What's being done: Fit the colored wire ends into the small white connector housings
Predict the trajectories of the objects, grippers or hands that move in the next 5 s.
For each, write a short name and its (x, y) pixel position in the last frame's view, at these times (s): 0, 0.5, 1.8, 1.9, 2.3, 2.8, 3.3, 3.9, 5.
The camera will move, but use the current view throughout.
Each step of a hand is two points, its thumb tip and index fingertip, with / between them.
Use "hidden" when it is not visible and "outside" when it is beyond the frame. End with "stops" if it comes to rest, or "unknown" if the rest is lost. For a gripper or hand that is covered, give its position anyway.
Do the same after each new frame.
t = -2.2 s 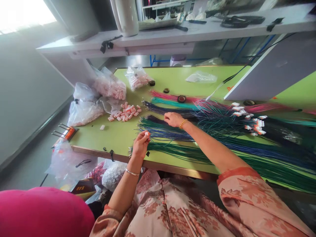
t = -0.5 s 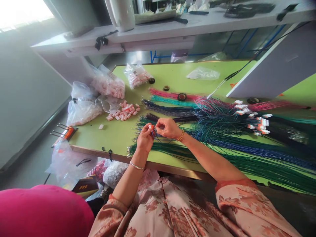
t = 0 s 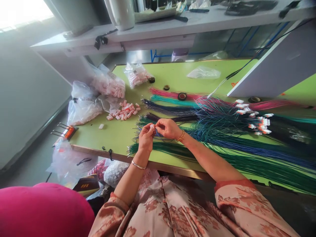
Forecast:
thin black wire: hidden hidden (150, 116) (154, 119) (158, 124) (158, 124) (159, 123) (158, 124) hidden
right hand: (157, 128)/(157, 129) (158, 126)/(158, 128) (151, 116)/(151, 117) (154, 120)/(155, 120) (159, 126)/(160, 127) (159, 126)/(160, 127) (158, 126)/(159, 128) (159, 127)/(160, 128) (151, 105)/(151, 106)

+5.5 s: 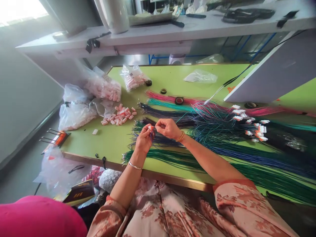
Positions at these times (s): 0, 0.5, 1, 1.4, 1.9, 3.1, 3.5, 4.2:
thin blue-green wire: (156, 127) (156, 127) (156, 127) (156, 127) (157, 128) (172, 122) (172, 122) hidden
thin pink wire: hidden hidden hidden hidden hidden hidden (161, 90) (181, 114)
right hand: (156, 128)/(157, 129) (156, 128)/(157, 131) (156, 129)/(158, 131) (156, 129)/(156, 131) (157, 130)/(157, 132) (173, 96)/(171, 95) (161, 92)/(160, 93) (156, 124)/(156, 124)

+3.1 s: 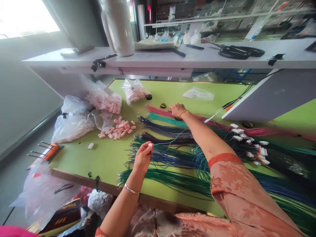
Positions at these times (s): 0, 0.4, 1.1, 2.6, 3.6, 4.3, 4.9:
thin pink wire: hidden (162, 106) (182, 133) (183, 135) (183, 135) (182, 136) (178, 139)
right hand: (173, 112)/(171, 110) (162, 108)/(160, 108) (156, 143)/(157, 142) (160, 147)/(161, 148) (162, 148)/(160, 144) (159, 145)/(159, 146) (161, 124)/(161, 125)

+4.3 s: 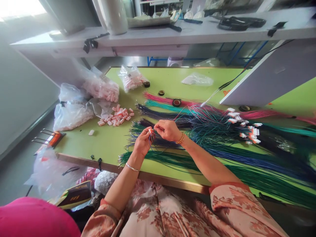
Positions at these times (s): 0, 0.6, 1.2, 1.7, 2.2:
thin pink wire: (178, 119) (174, 122) (170, 125) (171, 123) (173, 123)
thin teal wire: hidden hidden (155, 108) (161, 103) (156, 102)
right hand: (156, 129)/(156, 130) (158, 110)/(158, 111) (156, 110)/(156, 111) (161, 106)/(161, 106) (156, 106)/(157, 106)

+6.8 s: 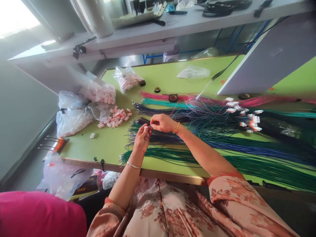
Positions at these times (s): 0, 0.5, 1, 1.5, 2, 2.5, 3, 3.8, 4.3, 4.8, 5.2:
small white connector housing: (147, 128) (147, 128) (147, 128) (147, 128) (148, 128) (147, 129) (147, 128) (145, 120) (142, 117) hidden hidden
bundle of black wires: (145, 120) (145, 120) (145, 120) (145, 120) (145, 120) (145, 120) (145, 120) (145, 120) (145, 120) (157, 124) (159, 122)
left hand: (148, 127)/(146, 125) (148, 127)/(146, 126) (148, 127)/(146, 126) (148, 127)/(146, 127) (148, 127)/(147, 127) (148, 127)/(146, 127) (148, 127)/(147, 127) (148, 117)/(144, 118) (146, 116)/(142, 115) (156, 117)/(157, 112) (155, 119)/(155, 124)
right hand: (152, 126)/(152, 127) (152, 127)/(152, 128) (151, 127)/(152, 128) (151, 128)/(151, 129) (151, 128)/(152, 129) (150, 127)/(150, 129) (150, 127)/(151, 128) (147, 129)/(150, 114) (157, 121)/(162, 121) (155, 118)/(157, 120) (158, 120)/(159, 120)

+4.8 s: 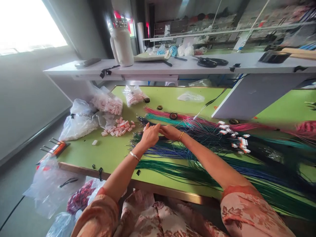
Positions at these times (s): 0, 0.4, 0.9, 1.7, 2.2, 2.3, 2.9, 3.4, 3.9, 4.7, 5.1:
black tape roll: (173, 116) (173, 116) (171, 116) (165, 136) (166, 137) (166, 137) (166, 137) (164, 137) (162, 126) (165, 142) hidden
bundle of black wires: (160, 136) (161, 136) (163, 136) (161, 138) (163, 139) (163, 138) (162, 138) (163, 139) (168, 137) (160, 140) (168, 140)
left hand: (159, 130)/(160, 126) (157, 132)/(158, 137) (157, 135)/(159, 139) (161, 133)/(161, 138) (161, 134)/(161, 137) (161, 133)/(161, 137) (162, 130)/(158, 134) (163, 131)/(160, 134) (163, 137)/(163, 137) (162, 134)/(158, 138) (163, 139)/(165, 138)
right hand: (158, 131)/(159, 133) (160, 133)/(161, 134) (170, 118)/(172, 119) (169, 138)/(169, 140) (168, 141)/(168, 142) (168, 140)/(169, 142) (168, 138)/(168, 140) (164, 141)/(162, 139) (159, 130)/(162, 129) (167, 142)/(169, 141) (163, 128)/(166, 128)

